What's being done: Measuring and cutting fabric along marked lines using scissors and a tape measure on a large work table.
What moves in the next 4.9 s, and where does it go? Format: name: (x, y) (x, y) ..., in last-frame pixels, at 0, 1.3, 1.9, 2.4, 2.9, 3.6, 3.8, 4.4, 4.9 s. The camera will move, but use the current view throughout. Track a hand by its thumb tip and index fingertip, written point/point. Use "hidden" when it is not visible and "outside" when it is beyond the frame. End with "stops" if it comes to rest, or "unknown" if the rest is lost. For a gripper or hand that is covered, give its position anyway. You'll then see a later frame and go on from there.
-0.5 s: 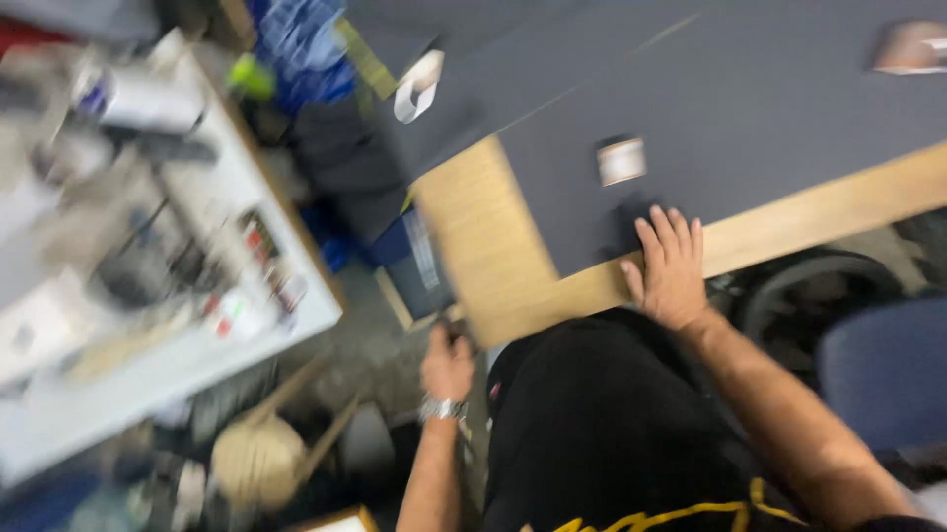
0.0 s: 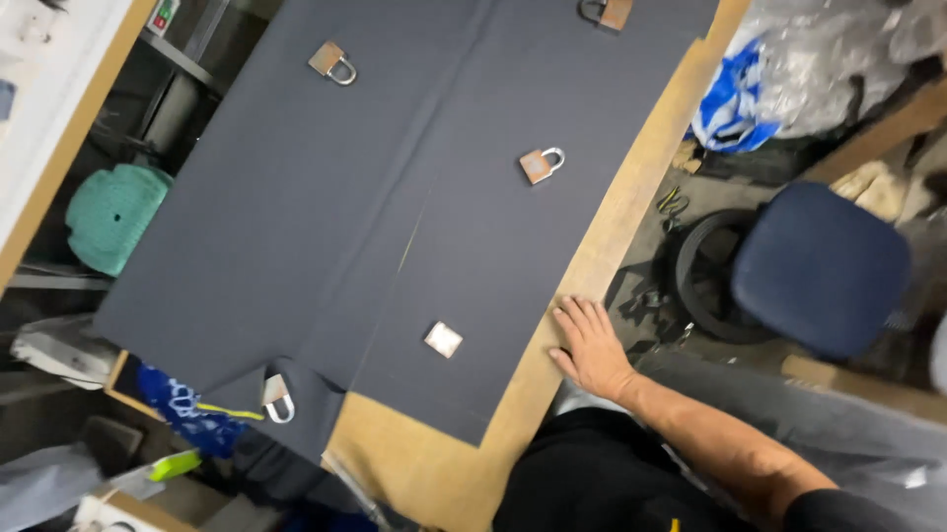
large metal tailor's scissors: hidden (334, 433) (336, 429) (340, 427) (346, 411) (354, 381) (359, 372) (367, 354) (376, 335)
right hand: (550, 354)/(554, 311) (466, 421)/(483, 360) (461, 420)/(484, 362) (460, 418)/(482, 361) (467, 422)/(483, 361) (470, 422)/(482, 360) (467, 417)/(479, 356) (475, 406)/(475, 351) (478, 396)/(473, 347)

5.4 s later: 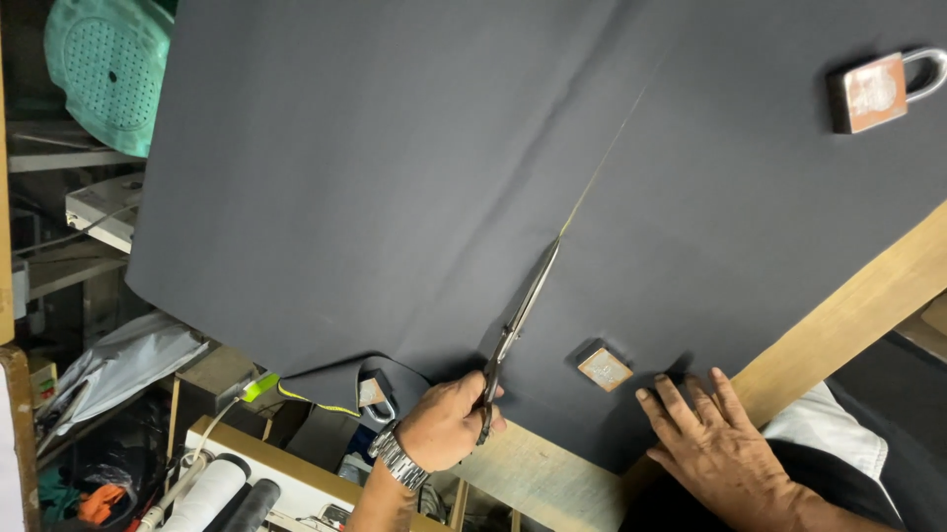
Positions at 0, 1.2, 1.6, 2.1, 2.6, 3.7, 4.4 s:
large metal tailor's scissors: (513, 331) (555, 258) (567, 239) (577, 216) (581, 225) (616, 153) (636, 113)
left hand: (478, 407)/(494, 404) (524, 339)/(537, 336) (538, 321)/(553, 318) (551, 298)/(564, 297) (559, 307)/(566, 302) (581, 236)/(598, 232) (607, 196)/(621, 198)
right hand: (648, 449)/(643, 392) (656, 445)/(641, 391) (654, 438)/(640, 393) (667, 412)/(638, 383) (732, 274)/(726, 209) (740, 274)/(729, 206) (738, 279)/(723, 213)

